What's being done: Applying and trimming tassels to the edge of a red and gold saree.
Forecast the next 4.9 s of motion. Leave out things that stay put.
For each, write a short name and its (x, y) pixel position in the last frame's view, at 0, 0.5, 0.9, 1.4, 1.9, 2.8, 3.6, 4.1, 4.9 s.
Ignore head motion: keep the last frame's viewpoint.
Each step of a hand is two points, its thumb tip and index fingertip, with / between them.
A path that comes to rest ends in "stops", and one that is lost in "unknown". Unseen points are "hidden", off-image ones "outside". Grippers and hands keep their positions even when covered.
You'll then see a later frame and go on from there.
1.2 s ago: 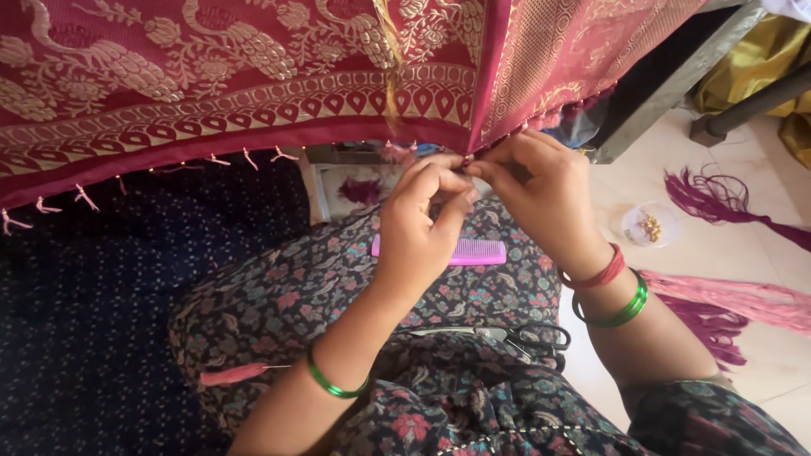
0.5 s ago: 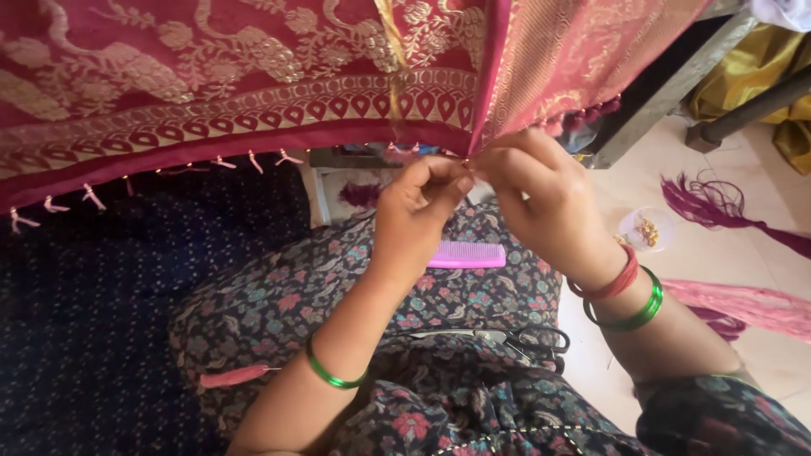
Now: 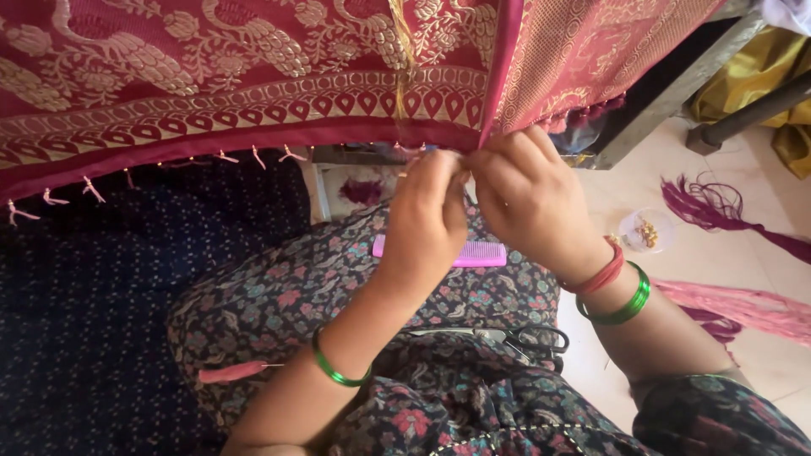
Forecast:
maroon thread tassel: hidden (476, 205) (473, 183) (481, 208) (469, 189) hidden hidden (465, 203) (464, 200)
left hand: (461, 174)/(460, 173) (467, 192)/(466, 187) (482, 206)/(480, 195) (459, 176)/(473, 147) (458, 173)/(448, 173) (474, 179)/(473, 169) (458, 177)/(448, 173) (477, 180)/(475, 173) (447, 162)/(441, 166)
right hand: (484, 178)/(470, 161) (489, 169)/(491, 158) (490, 179)/(494, 175) (488, 187)/(488, 183) (502, 180)/(483, 170) (494, 178)/(492, 169) (473, 176)/(462, 156) (489, 191)/(491, 161) (497, 176)/(501, 169)

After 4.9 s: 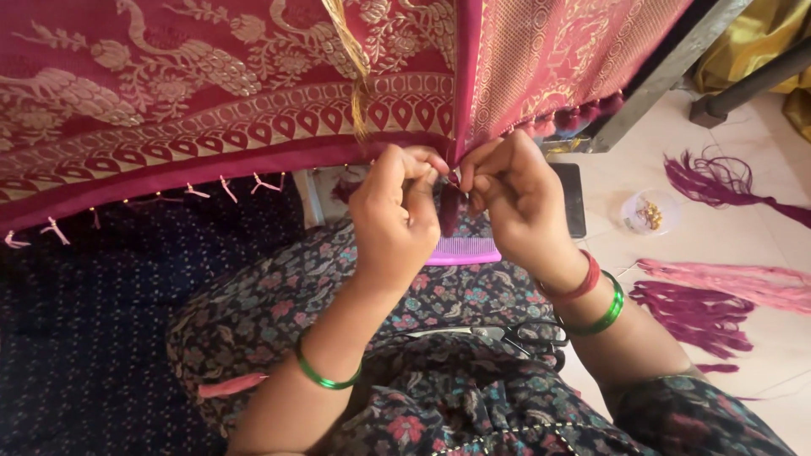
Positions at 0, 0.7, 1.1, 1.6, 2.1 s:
black-handled metal scissors: (493, 332) (493, 332) (501, 343) (547, 298) (540, 247)
maroon thread tassel: (450, 205) (452, 181) (457, 166) (453, 177) (444, 173)
left hand: (430, 168)/(423, 173) (442, 194)/(441, 189) (453, 171)/(452, 170) (434, 169)/(431, 170) (427, 169)/(425, 171)
right hand: (483, 179)/(485, 172) (482, 301)/(473, 294) (546, 383)/(531, 344) (574, 358)/(574, 342) (564, 307)/(571, 292)

